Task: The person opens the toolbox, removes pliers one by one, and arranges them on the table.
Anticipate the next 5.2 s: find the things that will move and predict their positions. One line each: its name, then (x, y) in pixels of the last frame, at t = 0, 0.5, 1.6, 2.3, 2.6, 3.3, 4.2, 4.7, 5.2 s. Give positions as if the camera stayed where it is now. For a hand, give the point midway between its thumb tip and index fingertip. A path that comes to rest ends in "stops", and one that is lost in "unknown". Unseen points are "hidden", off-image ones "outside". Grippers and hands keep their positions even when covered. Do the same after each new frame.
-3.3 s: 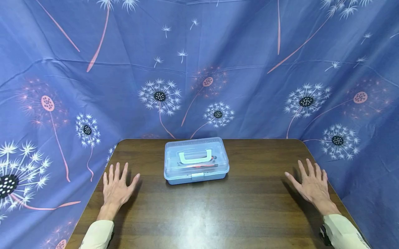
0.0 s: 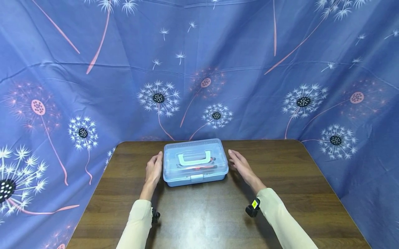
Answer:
blue toolbox with clear lid: (195, 163) (195, 164) (203, 164) (208, 166) (211, 168) (216, 172) (220, 175) stops
left hand: (163, 154) (167, 154) (176, 153) (181, 154) (184, 155) (188, 160) stops
right hand: (234, 152) (226, 152) (234, 154) (241, 158) (245, 160) (251, 164) (256, 170) (262, 179) (256, 192)

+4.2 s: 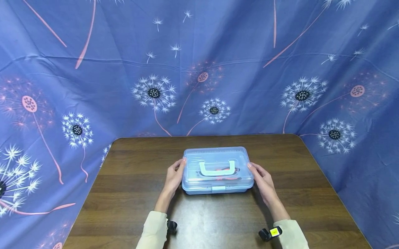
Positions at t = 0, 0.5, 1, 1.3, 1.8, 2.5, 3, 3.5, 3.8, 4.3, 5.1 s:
right hand: (254, 165) (259, 175) (254, 187) (238, 190) (222, 192) (223, 193) (223, 195) (225, 200) (226, 203) (233, 199) (255, 184)

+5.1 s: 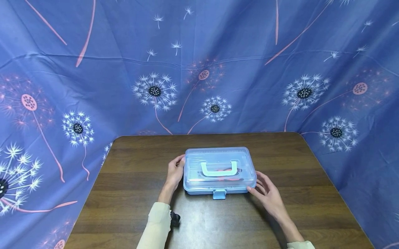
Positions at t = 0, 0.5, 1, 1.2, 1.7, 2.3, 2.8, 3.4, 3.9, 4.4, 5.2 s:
blue toolbox with clear lid: (219, 171) (219, 171) (219, 170) (219, 169) (219, 168) (219, 167) (219, 166) (218, 164) stops
right hand: (256, 182) (255, 182) (258, 178) (259, 175) (259, 169) (259, 155) (258, 149) (257, 138) (255, 128) (251, 133) (249, 137)

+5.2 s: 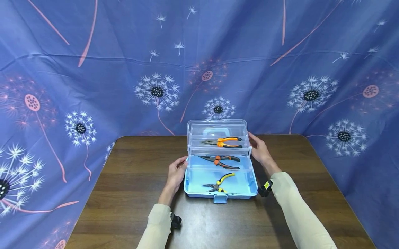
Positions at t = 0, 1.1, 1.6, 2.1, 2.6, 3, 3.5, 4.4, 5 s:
orange-handled long-nose pliers: (221, 142) (221, 142) (221, 142) (221, 142) (217, 138) (217, 137) (217, 136) (225, 131) (242, 126)
right hand: (253, 139) (254, 141) (249, 131) (234, 132) (224, 136) (222, 136) (222, 137) (227, 131) (244, 123)

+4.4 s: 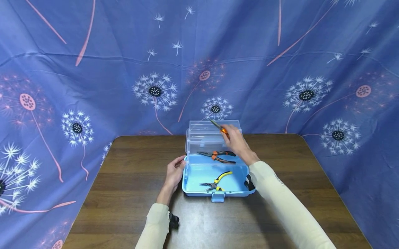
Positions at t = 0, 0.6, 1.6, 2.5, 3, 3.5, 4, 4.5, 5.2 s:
orange-handled long-nose pliers: (223, 130) (239, 125) (266, 146) (260, 170) (262, 171) stops
right hand: (224, 130) (241, 122) (267, 144) (263, 168) (266, 170) (266, 163) (255, 150) (239, 147) (221, 153)

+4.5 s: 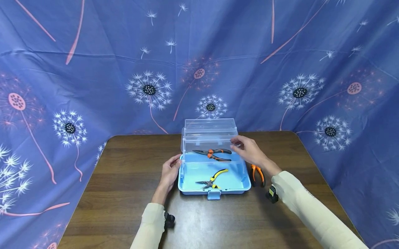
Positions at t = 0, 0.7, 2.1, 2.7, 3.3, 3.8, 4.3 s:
black and red long-nose pliers: (212, 154) (211, 154) (212, 151) (224, 144) (242, 140) (257, 143) (267, 150)
right hand: (234, 145) (216, 151) (212, 153) (224, 147) (245, 139) (259, 141) (270, 150)

